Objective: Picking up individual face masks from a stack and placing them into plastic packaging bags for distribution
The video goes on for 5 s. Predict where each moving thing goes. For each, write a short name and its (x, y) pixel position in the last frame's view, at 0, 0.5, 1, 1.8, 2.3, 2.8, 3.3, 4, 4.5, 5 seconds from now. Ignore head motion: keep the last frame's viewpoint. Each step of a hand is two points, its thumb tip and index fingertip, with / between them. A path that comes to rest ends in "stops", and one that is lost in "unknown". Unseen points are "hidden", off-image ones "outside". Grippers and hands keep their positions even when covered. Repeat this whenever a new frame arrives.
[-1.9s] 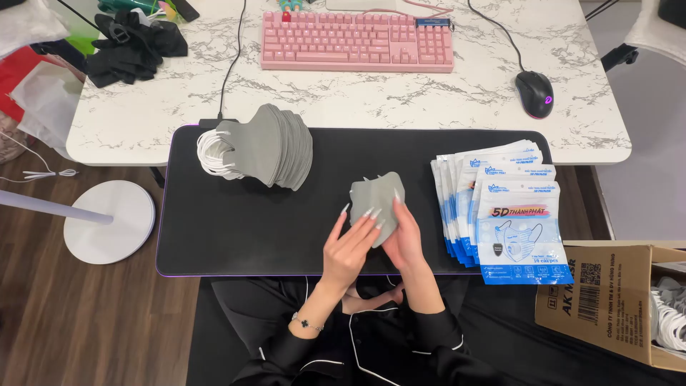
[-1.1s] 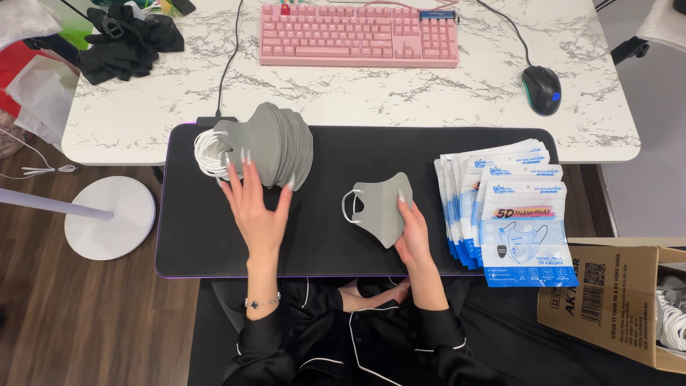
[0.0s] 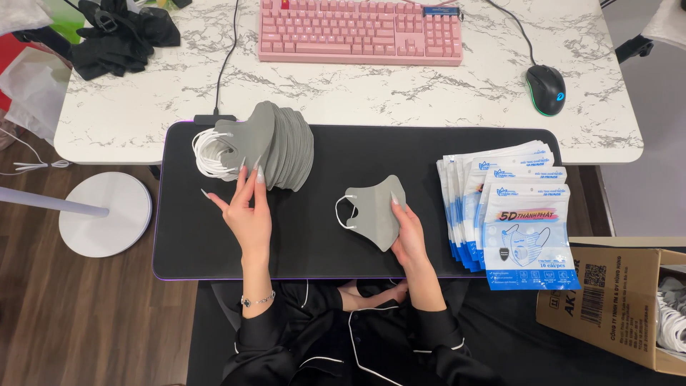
grey face mask: (249, 140) (307, 173) (371, 207) hidden hidden hidden hidden hidden hidden hidden
grey face mask: hidden (252, 142) (252, 142) (252, 142) (252, 142) (250, 140) (247, 141) (251, 142) (371, 188) (380, 206)
left hand: (262, 178)/(260, 170) (319, 213)/(323, 208) (377, 234)/(382, 227) (392, 253)/(388, 237) (279, 176)/(254, 159) (264, 174)/(262, 164) (260, 179)/(258, 169) (257, 177)/(251, 172) (363, 219)/(369, 216) (379, 234)/(388, 228)
right hand: (393, 201)/(387, 196) (396, 201)/(386, 195) (403, 204)/(390, 199) (404, 200)/(395, 196) (405, 199)/(400, 194) (405, 197)/(400, 192) (404, 198)/(398, 193) (404, 200)/(397, 194) (404, 199)/(396, 193) (418, 199)/(400, 195)

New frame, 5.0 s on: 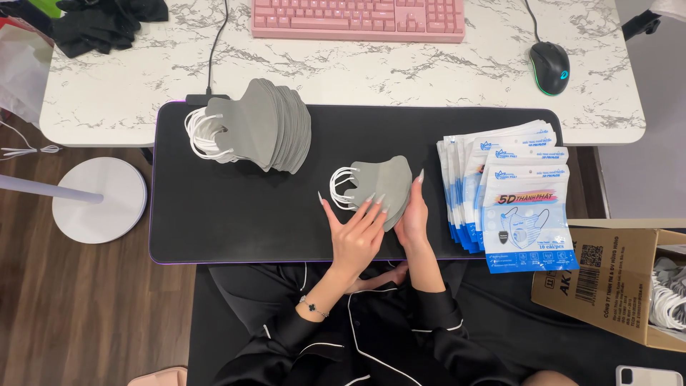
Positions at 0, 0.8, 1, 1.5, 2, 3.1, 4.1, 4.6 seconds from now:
grey face mask: (248, 123) (248, 123) (248, 123) (241, 121) (343, 160) hidden hidden hidden
grey face mask: hidden hidden hidden hidden (250, 125) (250, 125) (251, 122) (287, 144)
left hand: (379, 217)/(387, 211) (288, 163)/(257, 144) (274, 160)/(263, 145) (252, 157)/(252, 153) (337, 196)/(341, 193) (387, 224)/(380, 207) (266, 160)/(263, 150) (304, 181)/(307, 180)
right hand: (418, 182)/(399, 177) (406, 181)/(398, 176) (405, 182)/(398, 176) stops

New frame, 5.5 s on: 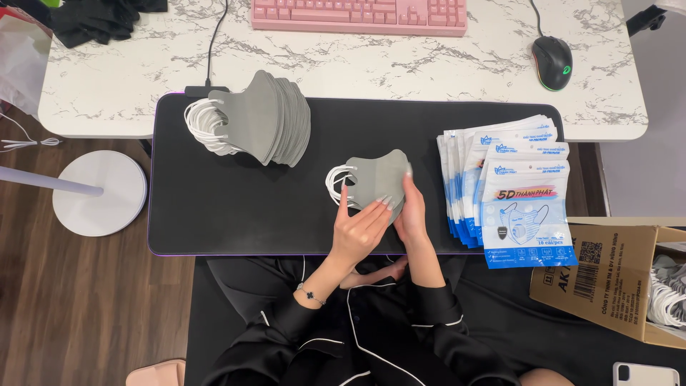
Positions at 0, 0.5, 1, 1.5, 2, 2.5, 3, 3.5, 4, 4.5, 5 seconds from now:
grey face mask: (249, 116) (249, 116) (249, 116) (245, 115) (242, 117) (358, 176) (377, 182) hidden hidden hidden hidden
grey face mask: hidden hidden hidden hidden hidden (251, 115) (251, 115) (251, 115) (251, 115) (243, 111) (333, 151)
left hand: (388, 212)/(393, 209) (374, 205)/(369, 188) (271, 157)/(260, 138) (262, 156)/(260, 150) (252, 156)/(249, 149) (356, 202)/(360, 201) (387, 214)/(391, 212) (345, 187)/(330, 167) (270, 146)/(265, 132) (258, 150)/(256, 142) (344, 192)/(351, 188)

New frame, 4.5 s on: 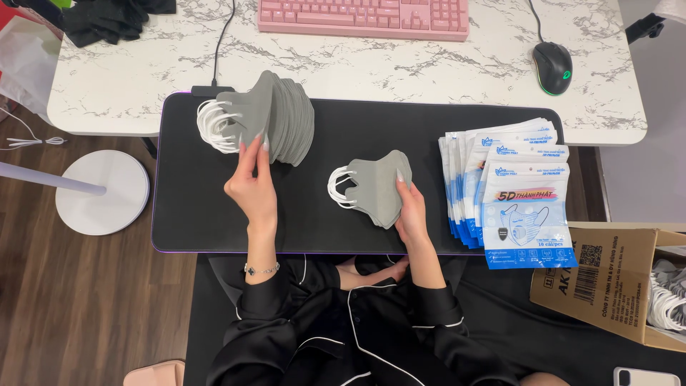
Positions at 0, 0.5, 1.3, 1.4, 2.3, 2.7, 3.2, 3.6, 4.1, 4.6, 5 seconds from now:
grey face mask: (249, 110) (337, 150) (379, 180) (381, 180) hidden hidden hidden hidden hidden hidden hidden
grey face mask: hidden (256, 114) (256, 114) (256, 114) (256, 114) (255, 111) (250, 113) (327, 147) (374, 176) (381, 183) hidden
left hand: (263, 149)/(261, 141) (346, 191)/(353, 187) (389, 212)/(394, 206) (389, 215)/(397, 208) (278, 147)/(264, 130) (265, 142)/(264, 138) (265, 152)/(260, 139) (330, 180)/(337, 176) (377, 205)/(387, 198) (388, 213)/(395, 205) (300, 152)/(269, 132)
right hand: (399, 176)/(394, 172) (398, 176)/(393, 171) (411, 178)/(395, 176) (419, 175)/(396, 175) (397, 176)/(394, 170) stops

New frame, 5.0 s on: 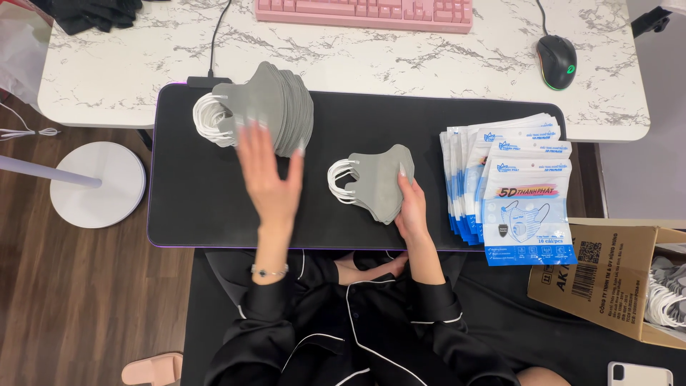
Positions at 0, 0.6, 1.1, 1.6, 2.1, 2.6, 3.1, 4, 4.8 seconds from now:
grey face mask: (255, 106) (255, 106) (261, 112) (356, 169) (376, 174) hidden hidden hidden hidden
grey face mask: hidden hidden hidden (257, 108) (257, 108) (257, 108) (254, 105) (236, 98) (367, 163)
left hand: (299, 147)/(266, 126) (272, 141)/(267, 133) (275, 152)/(274, 150) (361, 187)/(363, 185) (393, 202)/(396, 197) (388, 208)/(381, 191) (269, 144)/(269, 130) (231, 132)/(218, 120) (368, 193)/(376, 189)

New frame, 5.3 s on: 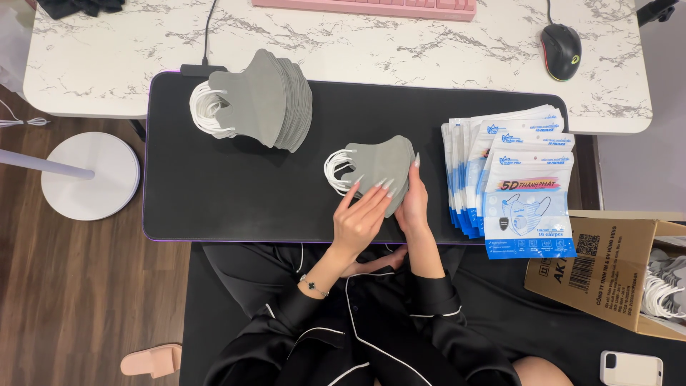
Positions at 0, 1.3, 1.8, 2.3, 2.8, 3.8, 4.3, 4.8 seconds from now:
bunch of grey face masks: (381, 174) (401, 215) (423, 229) (417, 224) (406, 222) (385, 215) (376, 203) (409, 191)
blue and white plastic mask bag: (528, 204) (528, 204) (528, 204) (516, 209) (498, 150) (327, 192) (343, 172) (347, 191)
left hand: (385, 200)/(392, 195) (410, 213)/(405, 181) (492, 141)/(469, 118) (485, 171)/(494, 148) (455, 154)/(461, 126) (348, 163)/(356, 166) (372, 195)/(363, 167) (368, 191)/(375, 199)
right hand: (415, 163)/(397, 163) (411, 233)/(412, 205) (431, 231)/(433, 223) (426, 231)/(427, 225) (413, 226)/(414, 214) (395, 216)/(392, 197) (385, 205)/(384, 192) (416, 196)/(430, 173)

